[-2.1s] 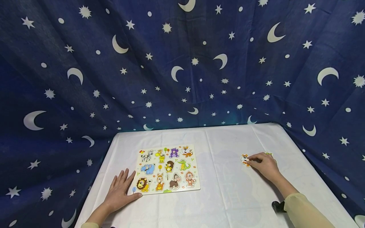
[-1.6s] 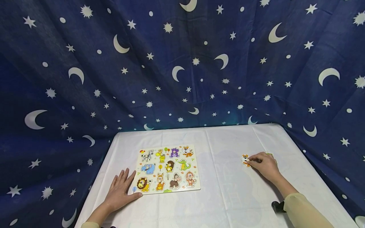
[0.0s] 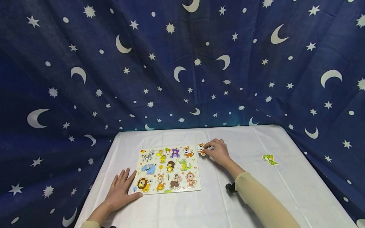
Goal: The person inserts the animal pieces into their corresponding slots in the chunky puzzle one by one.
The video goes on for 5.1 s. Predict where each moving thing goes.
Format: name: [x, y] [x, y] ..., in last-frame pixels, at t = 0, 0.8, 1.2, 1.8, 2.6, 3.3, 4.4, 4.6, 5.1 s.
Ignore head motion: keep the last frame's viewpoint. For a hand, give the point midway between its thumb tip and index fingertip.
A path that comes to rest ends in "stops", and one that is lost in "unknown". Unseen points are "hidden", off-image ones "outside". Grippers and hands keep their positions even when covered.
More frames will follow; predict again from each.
orange tiger puzzle piece: [202, 149] [189, 151] stops
right hand: [204, 150] [190, 151] [189, 152] [188, 153] [189, 152] [189, 153] [197, 150] [203, 149] [225, 151]

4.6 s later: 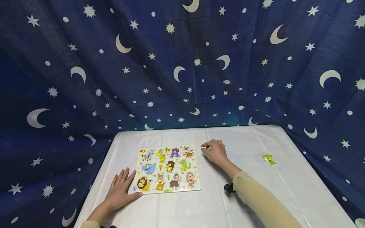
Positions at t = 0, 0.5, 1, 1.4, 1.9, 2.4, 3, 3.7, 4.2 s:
green crocodile puzzle piece: [269, 159] [269, 159] [269, 158] [268, 158] [268, 158] [268, 158] [266, 158] [249, 158] [248, 159]
right hand: [203, 149] [225, 151] [253, 152] [266, 153] [273, 158] [274, 161] [271, 160] [254, 159] [252, 161]

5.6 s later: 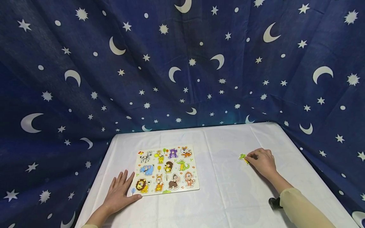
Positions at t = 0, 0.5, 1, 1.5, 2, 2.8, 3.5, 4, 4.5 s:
green crocodile puzzle piece: [245, 158] [244, 158] [244, 158] [236, 156] [215, 154] [190, 160] [182, 165] [181, 165] hidden
right hand: [249, 158] [248, 157] [249, 158] [240, 155] [218, 154] [192, 160] [184, 165] [183, 166] unknown

